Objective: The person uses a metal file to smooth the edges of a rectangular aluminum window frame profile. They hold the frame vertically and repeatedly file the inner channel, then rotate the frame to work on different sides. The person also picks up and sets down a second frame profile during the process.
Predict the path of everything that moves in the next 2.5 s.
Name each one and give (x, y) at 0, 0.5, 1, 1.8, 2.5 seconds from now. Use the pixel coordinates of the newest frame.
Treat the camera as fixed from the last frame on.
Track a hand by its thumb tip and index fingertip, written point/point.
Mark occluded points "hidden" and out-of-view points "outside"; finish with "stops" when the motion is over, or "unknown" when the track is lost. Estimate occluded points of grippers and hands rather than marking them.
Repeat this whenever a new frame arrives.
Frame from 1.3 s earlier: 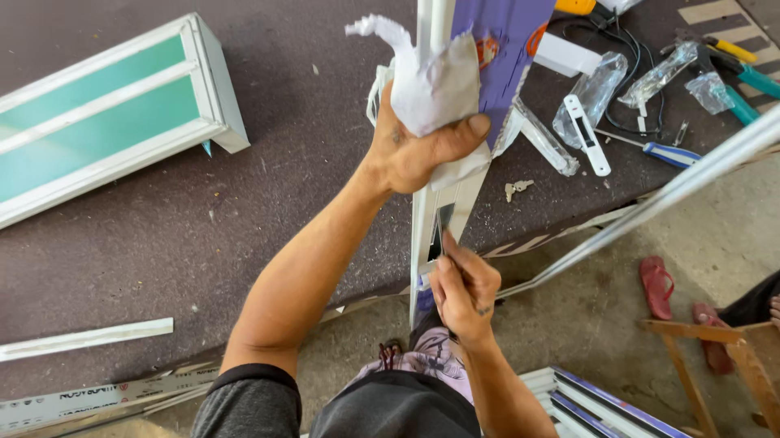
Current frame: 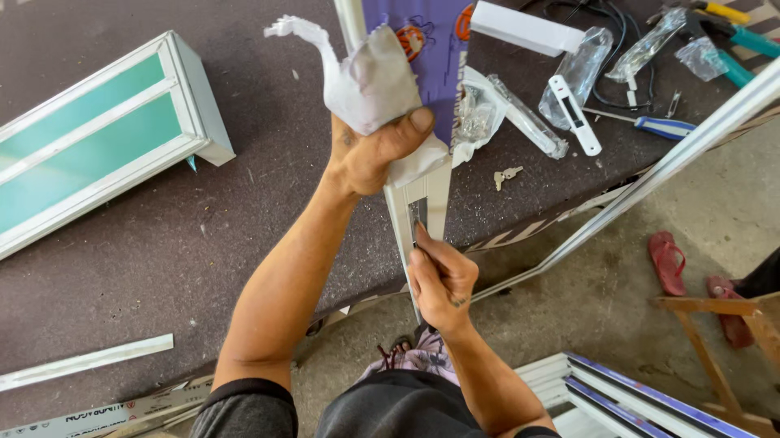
white aluminum frame with purple film: (408, 116) (404, 116) (400, 111) (391, 117) (391, 117)
white cloth rag: (369, 83) (361, 88) (358, 89) (345, 87) (344, 89)
left hand: (426, 122)/(422, 93) (420, 128)/(418, 98) (413, 127)/(415, 90) (406, 127)/(406, 95) (405, 125)/(405, 93)
right hand: (417, 265)/(417, 238) (417, 267)/(416, 239) (414, 267)/(415, 239) (414, 259)/(414, 231) (408, 256)/(407, 225)

